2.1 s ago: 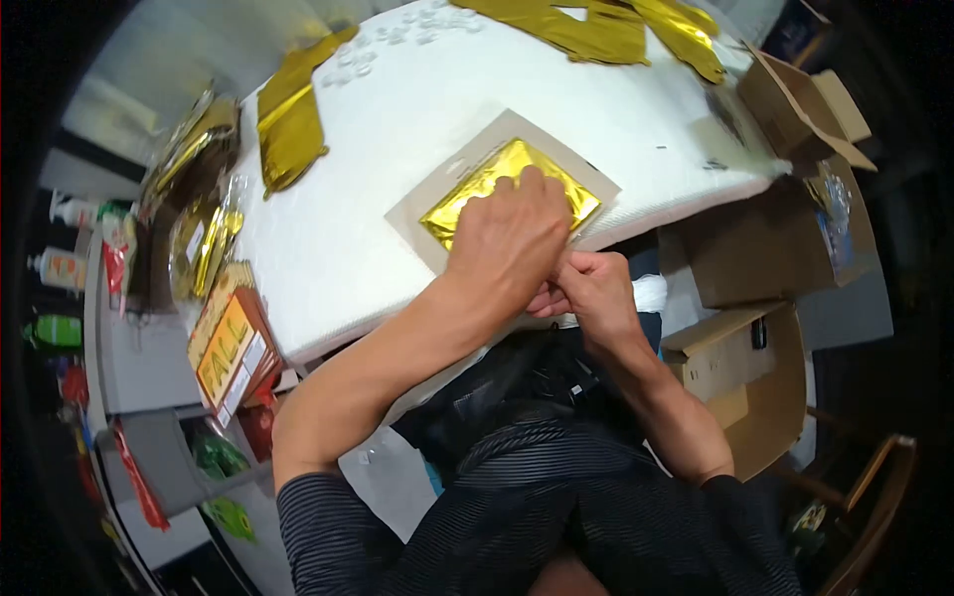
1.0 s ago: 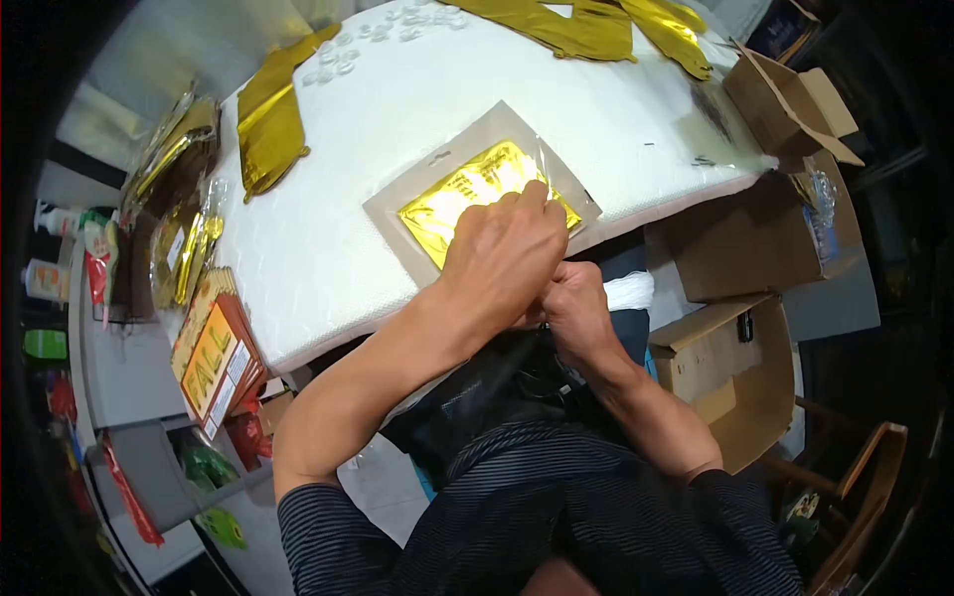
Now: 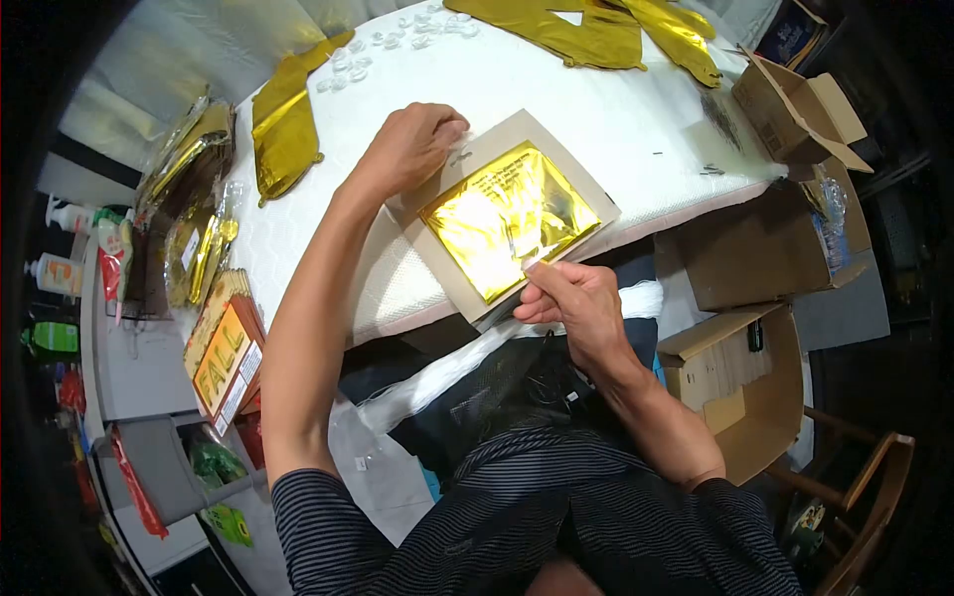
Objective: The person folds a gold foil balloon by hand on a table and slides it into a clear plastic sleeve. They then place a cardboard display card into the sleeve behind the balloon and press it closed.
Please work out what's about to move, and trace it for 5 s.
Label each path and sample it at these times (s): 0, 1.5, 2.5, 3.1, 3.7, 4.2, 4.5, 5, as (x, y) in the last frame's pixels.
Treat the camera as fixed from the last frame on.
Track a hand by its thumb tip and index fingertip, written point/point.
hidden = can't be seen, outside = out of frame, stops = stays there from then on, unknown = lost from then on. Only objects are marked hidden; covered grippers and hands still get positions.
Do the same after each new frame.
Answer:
clear sleeve with folded gold balloon and display card: (507, 218) (499, 201) (516, 193) (516, 198) (513, 202) (528, 185) (526, 192) (527, 200)
left hand: (461, 124)/(457, 128) (458, 109)/(468, 132) (538, 254)/(532, 227) (515, 270)/(526, 245) (523, 281)/(519, 261) (532, 274)/(529, 249) (541, 277)/(536, 246) (473, 120)/(467, 124)
right hand: (530, 262)/(525, 292) (531, 250)/(525, 285) (535, 252)/(524, 283) (535, 251)/(524, 281) (536, 253)/(522, 285) (547, 250)/(531, 279) stops

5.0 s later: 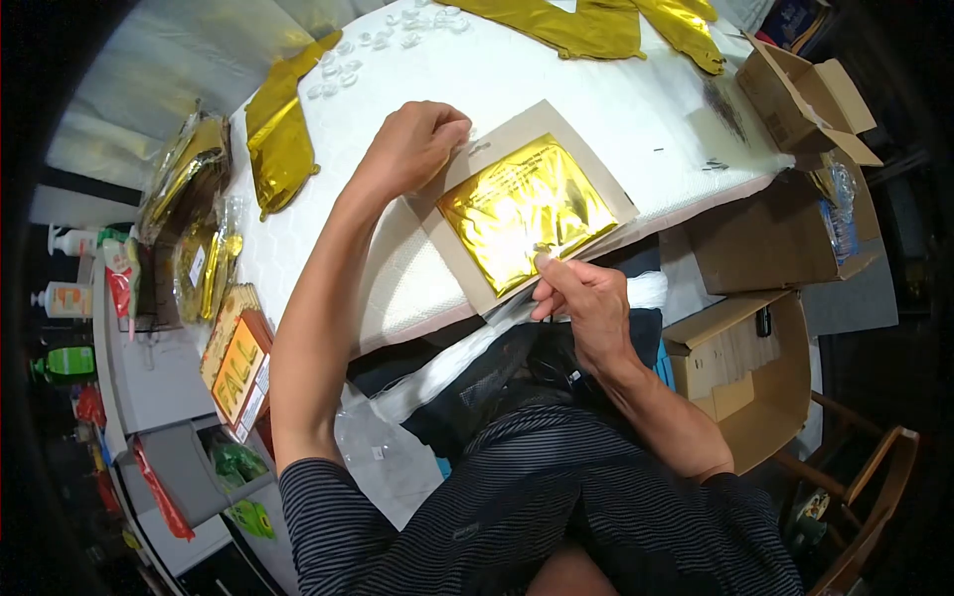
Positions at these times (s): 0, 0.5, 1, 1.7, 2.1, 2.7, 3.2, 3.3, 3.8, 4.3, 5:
clear sleeve with folded gold balloon and display card: (523, 207) (513, 199) (514, 199) (505, 204) (514, 207) (512, 217) (509, 221) (510, 223) (514, 220) (515, 219) (509, 213)
left hand: (466, 125)/(460, 128) (472, 115)/(481, 131) (454, 112)/(480, 111) (467, 111)/(466, 142) (492, 144)/(487, 167) (491, 154)/(485, 172) (483, 169)/(463, 121) (521, 239)/(518, 166) (533, 291)/(534, 221) (534, 289)/(532, 222) (522, 282)/(519, 218)
right hand: (541, 260)/(537, 293) (546, 257)/(541, 290) (545, 258)/(540, 287) (534, 263)/(531, 292) (544, 268)/(537, 294) (573, 274)/(564, 274) (551, 275)/(544, 285) (554, 282)/(548, 289) (592, 272)/(581, 277) (571, 269)/(572, 270) (547, 282)/(539, 296)

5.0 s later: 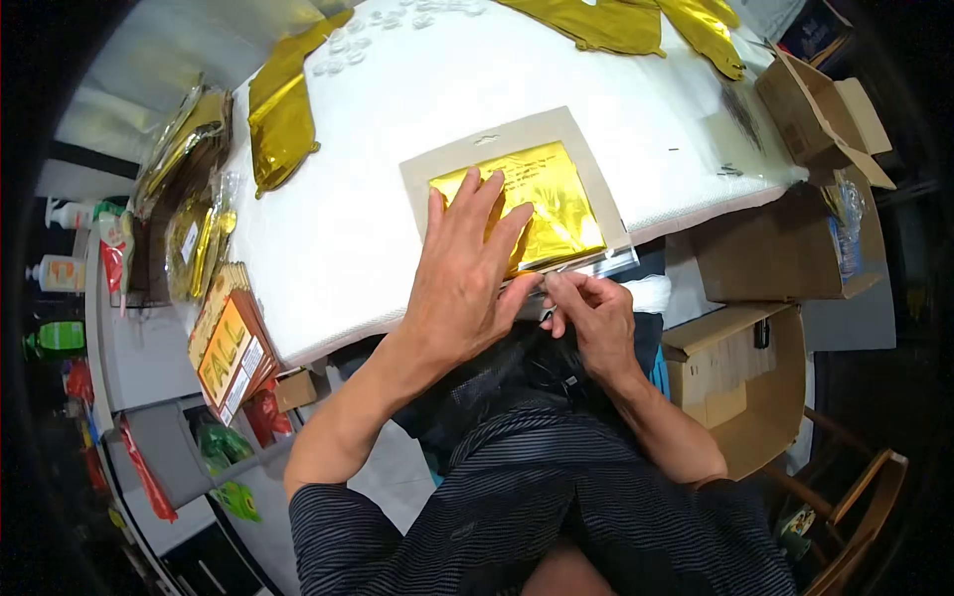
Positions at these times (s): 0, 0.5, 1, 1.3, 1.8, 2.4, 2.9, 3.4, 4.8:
clear sleeve with folded gold balloon and display card: (514, 203) (516, 201) (514, 206) (516, 207) (506, 196) (474, 185) (465, 186) (476, 187) (475, 187)
left hand: (523, 276)/(525, 209) (522, 271)/(526, 208) (455, 126)/(445, 107) (497, 107)/(489, 118) (481, 78)/(490, 106) (424, 106)/(445, 100) (414, 108)/(441, 101) (421, 108)/(439, 115) (427, 80)/(440, 113)
right hand: (550, 278)/(540, 292) (553, 270)/(539, 282) (554, 265)/(542, 273) (560, 268)/(551, 273) (573, 261)/(564, 275) (546, 243)/(538, 261) (544, 244)/(537, 261) (546, 259)/(537, 272) (547, 268)/(541, 277)

